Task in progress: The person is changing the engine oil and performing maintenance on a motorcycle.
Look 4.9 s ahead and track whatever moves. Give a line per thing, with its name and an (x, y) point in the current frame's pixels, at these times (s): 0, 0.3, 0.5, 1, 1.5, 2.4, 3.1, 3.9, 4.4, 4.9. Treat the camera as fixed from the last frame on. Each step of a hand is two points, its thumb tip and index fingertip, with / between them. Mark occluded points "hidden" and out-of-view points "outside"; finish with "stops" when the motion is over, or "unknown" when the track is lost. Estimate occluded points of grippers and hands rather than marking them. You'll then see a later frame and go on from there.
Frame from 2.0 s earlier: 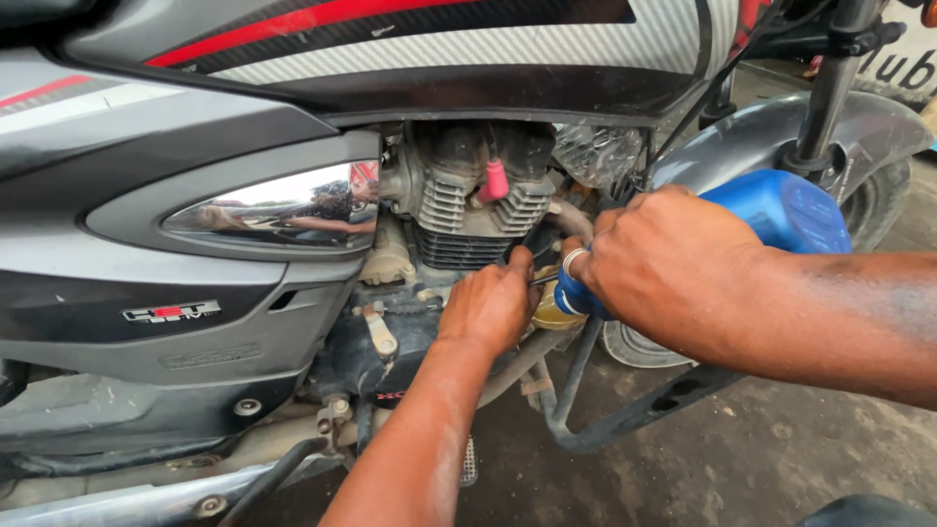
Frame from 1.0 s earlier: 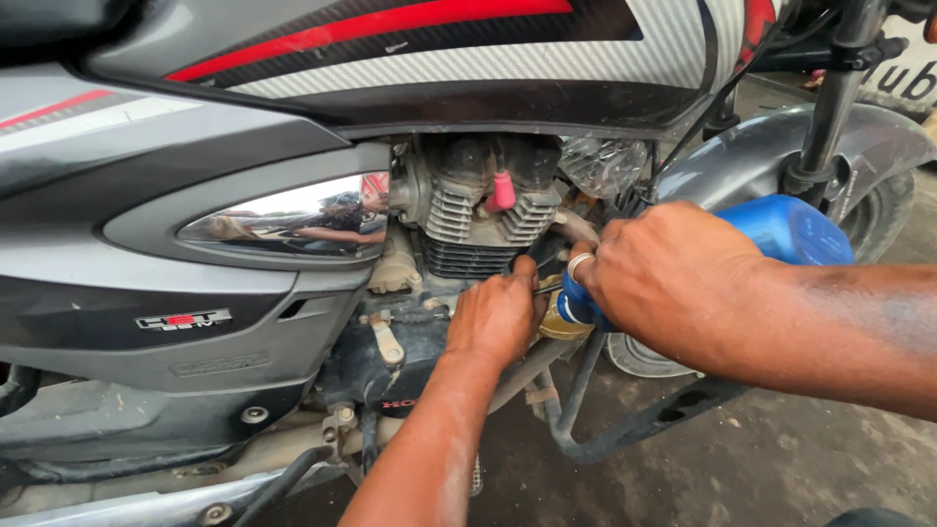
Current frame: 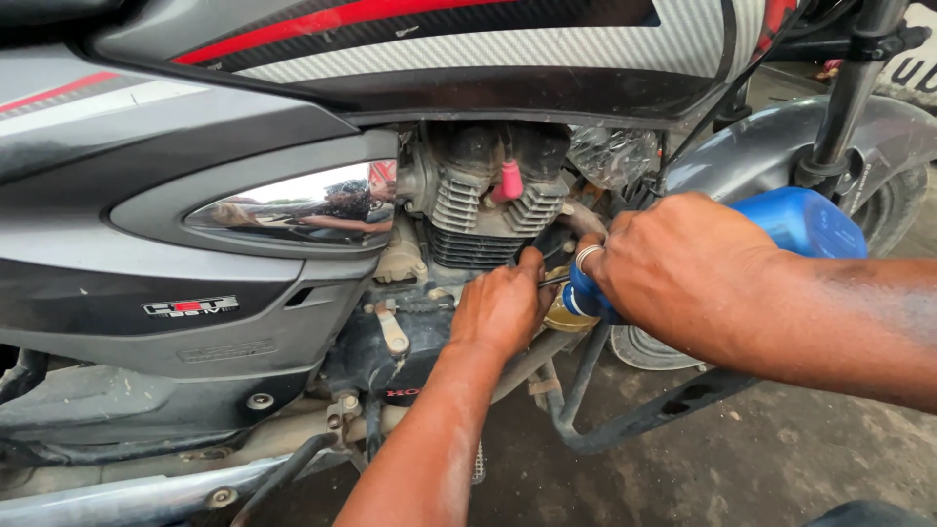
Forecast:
blue oil bottle: (758, 239) (757, 235) (758, 234) (761, 235) (763, 239) (761, 239) (760, 240) (710, 471) (870, 385) (687, 407)
right hand: (640, 277)/(618, 252) (637, 278)/(616, 253) (639, 278)/(618, 250) (639, 279)/(618, 257) (640, 281)/(621, 257) (633, 281)/(614, 256) (631, 278)/(614, 257) (711, 475)/(742, 388) (872, 416)/(893, 401) (698, 423)/(699, 412)

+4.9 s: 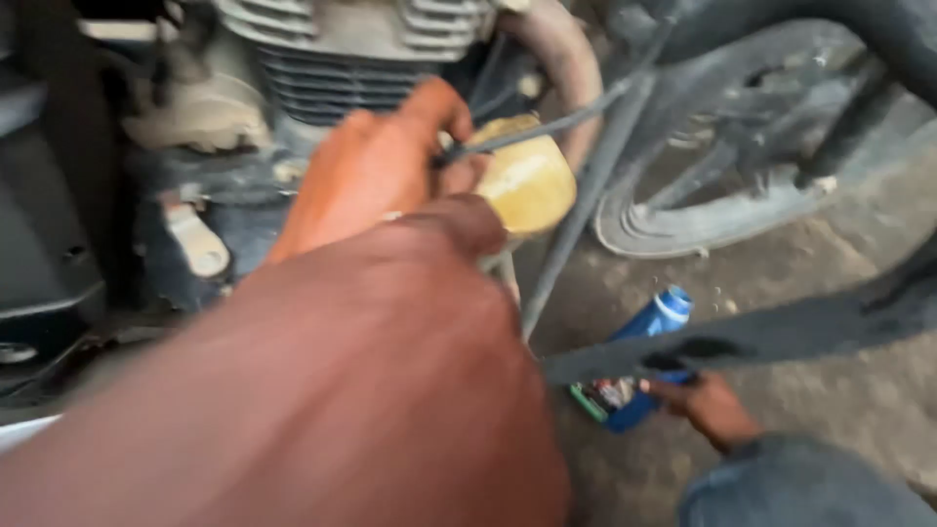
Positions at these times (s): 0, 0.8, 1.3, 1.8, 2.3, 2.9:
blue oil bottle: (632, 373) (562, 423) (540, 437) hidden hidden hidden
yellow funnel: (523, 180) (523, 180) (523, 180) (523, 180) (511, 230) (505, 265)
left hand: (443, 202)/(421, 146) (429, 195)/(415, 157) (464, 187)/(460, 135) (494, 175)/(478, 165) (483, 152)/(465, 144) (473, 153)/(450, 139)
right hand: (643, 397)/(645, 381) (568, 439)/(599, 405) (636, 415)/(611, 402) unknown

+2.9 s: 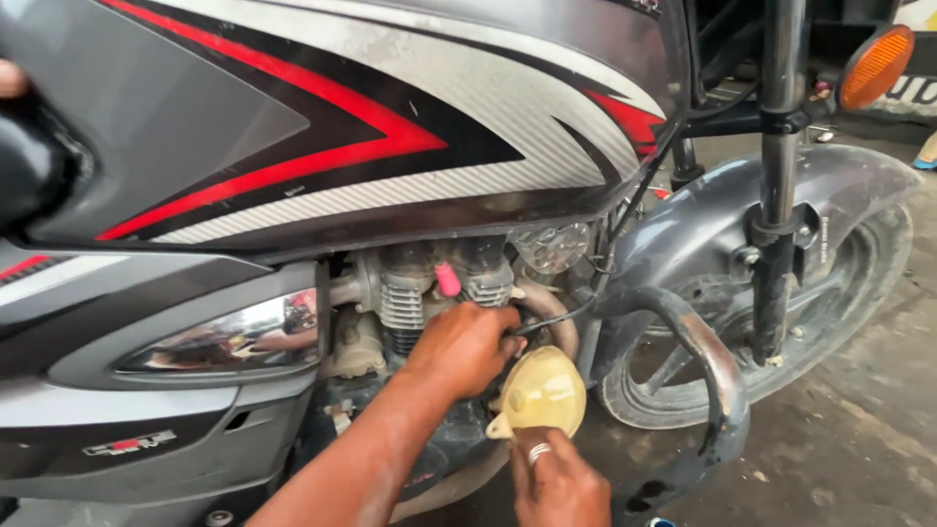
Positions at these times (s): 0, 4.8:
yellow funnel: (542, 395) (648, 480)
right hand: (513, 447)/(517, 433) (521, 344)/(540, 328)

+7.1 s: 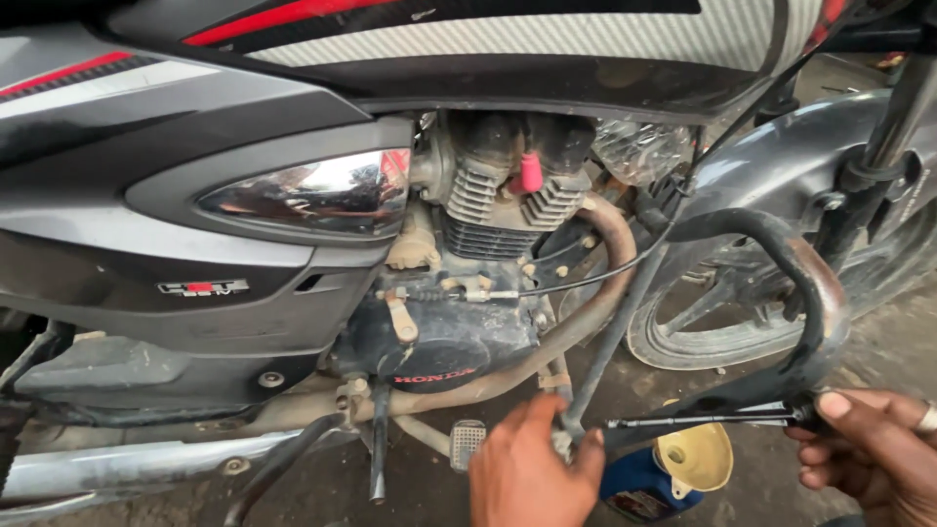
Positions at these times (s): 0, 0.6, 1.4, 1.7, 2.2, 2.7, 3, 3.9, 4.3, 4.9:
black oil dipstick cap: (747, 416) (812, 400) (597, 315) (553, 315) (541, 313) (550, 318) (552, 320) (550, 315) (542, 315) (550, 327)
small gray rag: (564, 439) (564, 409) (439, 445) (427, 455) (453, 452) (420, 448) (423, 446) (413, 439) (412, 438) (421, 465)
left hand: (592, 436)/(560, 391) (600, 405)/(563, 372) (472, 429)/(451, 418) (451, 445)/(432, 432) (473, 445)/(456, 425) (442, 435)/(425, 416) (441, 434)/(424, 418) (439, 423)/(422, 411) (434, 425)/(420, 412) (444, 430)/(434, 422)
right hand: (840, 404)/(824, 411) (867, 368)/(854, 385) (610, 312)/(629, 296) (555, 324)/(560, 305) (545, 302)/(562, 335) (551, 301)/(560, 325) (550, 305)/(561, 320) (558, 294)/(562, 320) (537, 299)/(555, 319) (558, 364)/(551, 390)

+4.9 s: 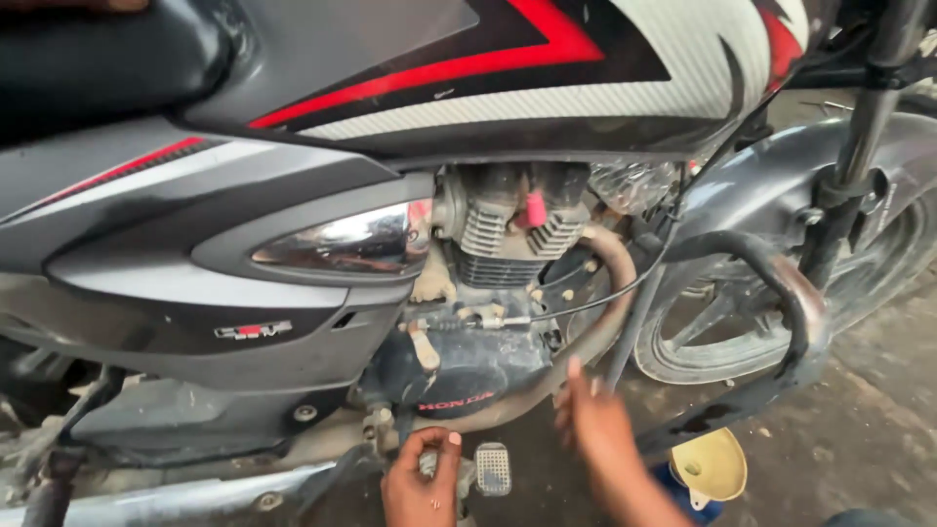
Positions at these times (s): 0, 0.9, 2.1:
small gray rag: (444, 471) (596, 407) (605, 361)
left hand: (463, 438)/(453, 431) (464, 450)/(444, 425) (440, 471)/(419, 450)
right hand: (566, 372)/(560, 397) (598, 406)/(598, 375) (604, 369)/(606, 357)

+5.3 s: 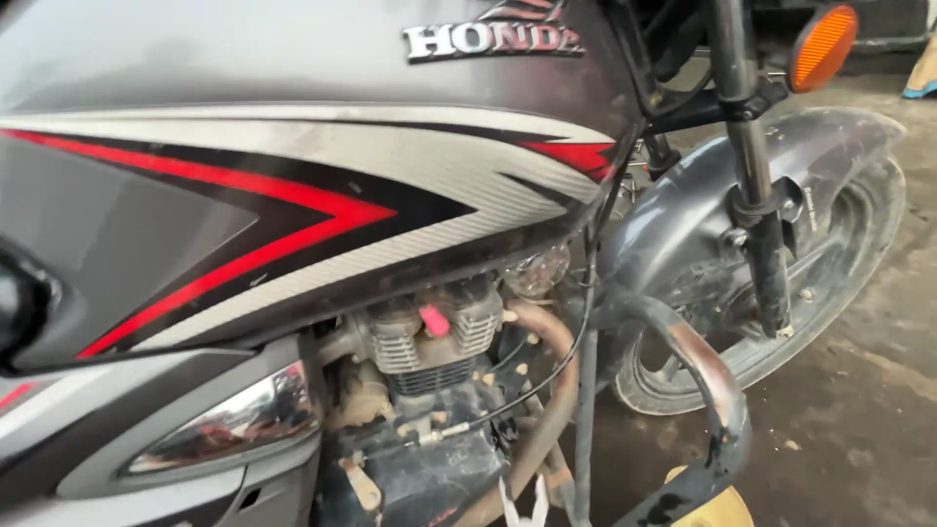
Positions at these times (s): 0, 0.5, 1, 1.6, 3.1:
red-handled pliers: hidden (513, 511) (515, 489) (505, 486) (461, 469)

